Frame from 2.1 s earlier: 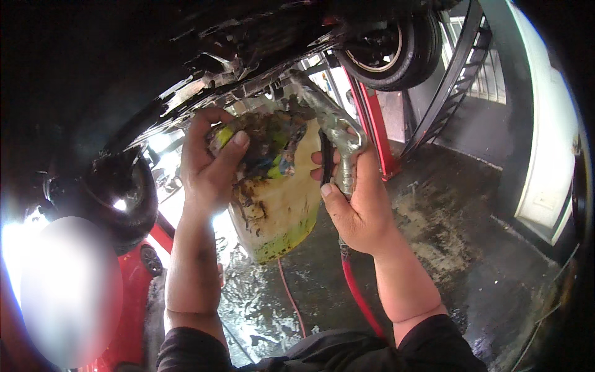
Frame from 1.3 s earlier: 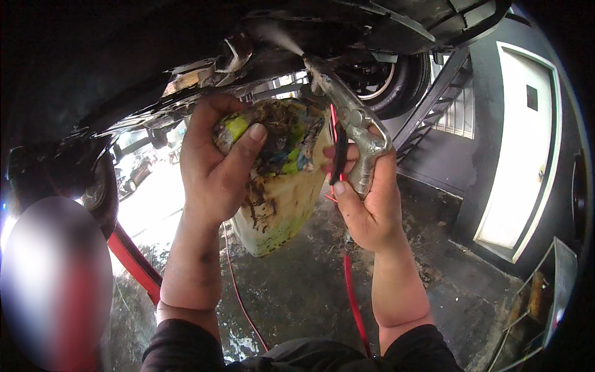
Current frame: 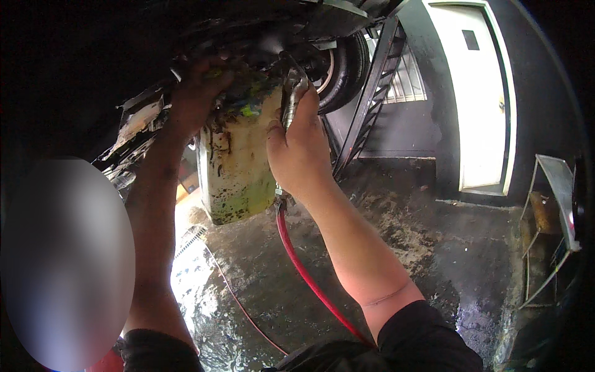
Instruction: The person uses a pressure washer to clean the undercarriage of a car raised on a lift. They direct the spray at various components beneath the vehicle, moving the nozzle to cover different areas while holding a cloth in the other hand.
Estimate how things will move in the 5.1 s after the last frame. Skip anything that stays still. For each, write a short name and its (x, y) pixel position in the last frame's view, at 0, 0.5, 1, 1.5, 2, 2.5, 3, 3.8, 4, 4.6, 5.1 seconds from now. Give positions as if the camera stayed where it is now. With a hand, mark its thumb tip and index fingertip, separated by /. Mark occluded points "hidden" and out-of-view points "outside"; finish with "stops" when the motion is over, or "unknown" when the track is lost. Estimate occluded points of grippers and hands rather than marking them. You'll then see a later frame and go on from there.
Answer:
stained plastic jug with rag-wrapped top: (240, 149) (228, 169) (214, 183) (215, 191) (272, 159) (360, 127) (363, 132) (287, 162) (268, 164) (224, 180) (195, 191)
metal spray gun with red hose: (296, 82) (264, 102) (231, 122) (239, 132) (298, 114) (387, 109) (388, 107) (306, 117) (285, 117) (238, 134) (191, 149)
left hand: (226, 75)/(222, 65) (214, 103)/(209, 92) (199, 129)/(192, 121) (195, 145)/(186, 139) (254, 128)/(246, 121) (351, 110)/(341, 99) (356, 110)/(348, 101) (278, 130)/(267, 125) (257, 133)/(246, 129) (208, 159)/(198, 153) (172, 170)/(168, 163)
right hand: (276, 129)/(311, 83) (256, 139)/(272, 99) (229, 155)/(243, 111) (238, 172)/(250, 131) (297, 147)/(308, 115) (382, 130)/(388, 112) (386, 126)/(390, 110) (306, 135)/(310, 122) (285, 136)/(287, 122) (238, 165)/(240, 133) (199, 180)/(197, 146)

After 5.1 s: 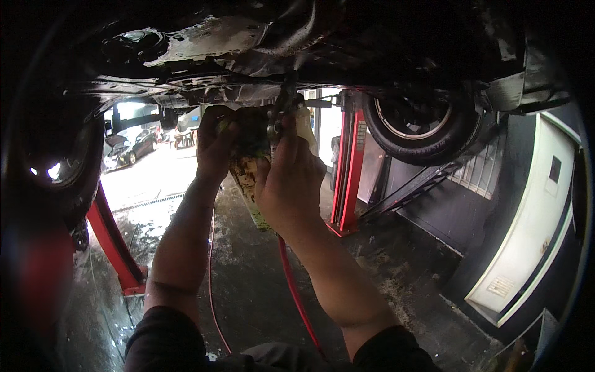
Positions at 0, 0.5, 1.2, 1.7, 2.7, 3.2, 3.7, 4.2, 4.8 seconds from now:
stained plastic jug with rag-wrapped top: (248, 169) (226, 157) (304, 167) (354, 160) (319, 175) (317, 175) (275, 193) (276, 180) (426, 190)
metal spray gun with red hose: (281, 113) (250, 98) (365, 128) (402, 143) (350, 107) (333, 101) (312, 94) (301, 69) (420, 135)
left hand: (234, 125)/(233, 113) (212, 110)/(213, 103) (312, 109)/(304, 100) (381, 114)/(369, 99) (321, 95)/(307, 75) (311, 104)/(294, 86) (273, 101)/(252, 85) (260, 92)/(235, 81) (422, 154)/(422, 133)
right hand: (264, 162)/(293, 115) (239, 137)/(259, 98) (350, 159)/(365, 139) (387, 166)/(399, 150) (350, 135)/(349, 111) (333, 127)/(328, 110) (306, 120)/(312, 100) (296, 87)/(303, 61) (422, 168)/(419, 133)

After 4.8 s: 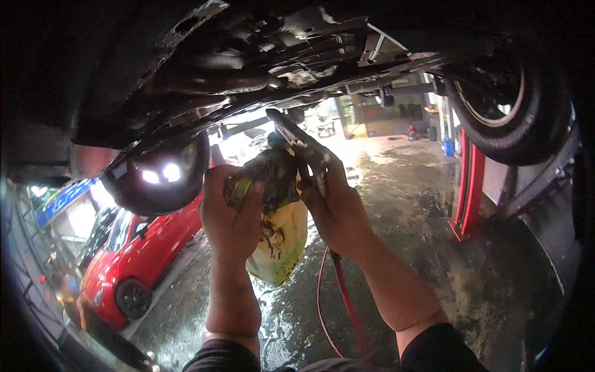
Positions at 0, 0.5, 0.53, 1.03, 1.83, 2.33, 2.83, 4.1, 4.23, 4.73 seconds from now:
stained plastic jug with rag-wrapped top: (275, 216) (356, 274) (362, 284) outside (204, 336) (145, 311) (157, 308) (187, 278) (168, 285) (194, 240)
metal spray gun with red hose: (309, 151) (410, 173) (418, 175) (379, 304) (332, 250) (206, 256) (209, 293) (214, 267) (197, 268) (199, 217)
left hand: (252, 185)/(236, 170) (316, 245)/(276, 218) (324, 255)/(281, 225) outside/(142, 337) (118, 254)/(90, 190) (89, 258)/(76, 219) (139, 277)/(126, 241) (175, 239)/(166, 211) (157, 257)/(147, 232) (186, 204)/(183, 187)
right hand: (309, 189)/(323, 145) (401, 245)/(417, 172) (409, 250)/(425, 176) (351, 368)/(398, 303) (284, 344)/(335, 249) (196, 329)/(224, 265) (200, 328)/(230, 307) (207, 288)/(230, 269) (196, 296)/(213, 275) (200, 240)/(209, 226)

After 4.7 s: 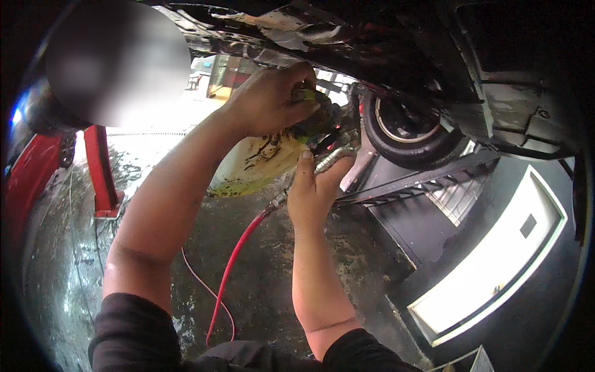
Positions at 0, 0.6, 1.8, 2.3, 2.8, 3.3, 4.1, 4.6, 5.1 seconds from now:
stained plastic jug with rag-wrapped top: (265, 153) (299, 142) (322, 130) (304, 118) (333, 130) (322, 117) (326, 122) (315, 122) (323, 135)
metal spray gun with red hose: (351, 132) (374, 113) (388, 92) (353, 69) (377, 73) (356, 62) (374, 65) (368, 67) (371, 90)
left hand: (312, 106)/(308, 85) (338, 92)/(335, 75) (359, 83)/(363, 63) (329, 62)/(337, 54) (353, 69)/(355, 62) (342, 67)/(344, 60) (356, 68)/(361, 62) (346, 64)/(351, 59) (342, 85)/(340, 77)
right hand: (310, 154)/(342, 142) (336, 132)/(377, 113) (360, 105)/(402, 94) (331, 80)/(374, 68) (353, 75)/(391, 72) (342, 71)/(372, 62) (356, 68)/(379, 60) (341, 71)/(370, 58) (362, 92)/(378, 88)

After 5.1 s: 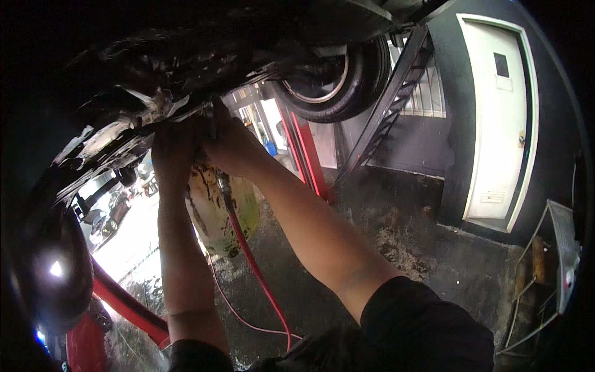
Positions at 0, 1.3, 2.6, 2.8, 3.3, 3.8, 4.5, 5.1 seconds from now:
stained plastic jug with rag-wrapped top: (219, 193) (352, 123) (365, 119) (371, 111) (370, 145) (345, 209) (253, 220) (278, 180)
metal spray gun with red hose: (212, 113) (371, 88) (368, 89) (369, 83) (362, 116) (327, 163) (278, 163) (307, 147)
left hand: (191, 135)/(185, 129) (345, 85)/(336, 82) (355, 91)/(346, 86) (362, 86)/(355, 81) (362, 128)/(353, 123) (334, 186)/(318, 187) (257, 183)/(239, 175) (286, 154)/(274, 146)
right hand: (201, 130)/(221, 101) (366, 104)/(375, 88) (370, 105)/(369, 87) (372, 98)/(371, 83) (370, 133)/(366, 114) (341, 188)/(331, 166) (278, 194)/(282, 173) (303, 170)/(304, 159)

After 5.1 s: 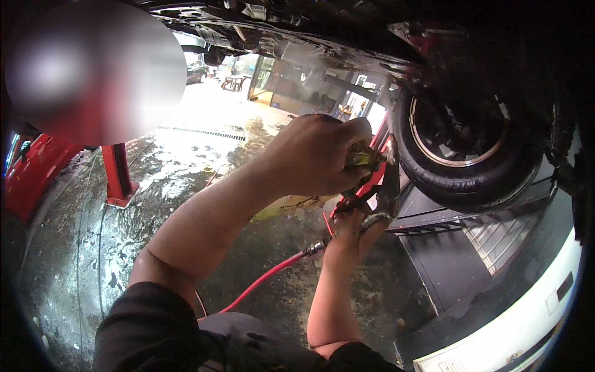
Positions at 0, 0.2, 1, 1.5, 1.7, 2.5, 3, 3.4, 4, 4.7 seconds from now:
stained plastic jug with rag-wrapped top: (307, 193) (325, 184) (213, 170) (131, 172) (102, 162) (46, 154) (19, 181) hidden hidden hidden
metal spray gun with red hose: (390, 191) (383, 180) (281, 133) (209, 131) (182, 125) (95, 120) (57, 144) (44, 168) (33, 154) hidden
left hand: (357, 170)/(353, 141) (359, 167)/(359, 138) (245, 137)/(232, 112) (152, 136)/(140, 113) (125, 127)/(117, 103) (57, 124)/(54, 103) unknown
right hand: (354, 212)/(371, 200) (352, 202)/(367, 191) (260, 165)/(276, 146) (185, 166)/(209, 143) (157, 161)/(182, 139) (80, 154)/(95, 133) (43, 181)/(61, 153) (33, 215)/(48, 180) (19, 208)/(37, 164) unknown

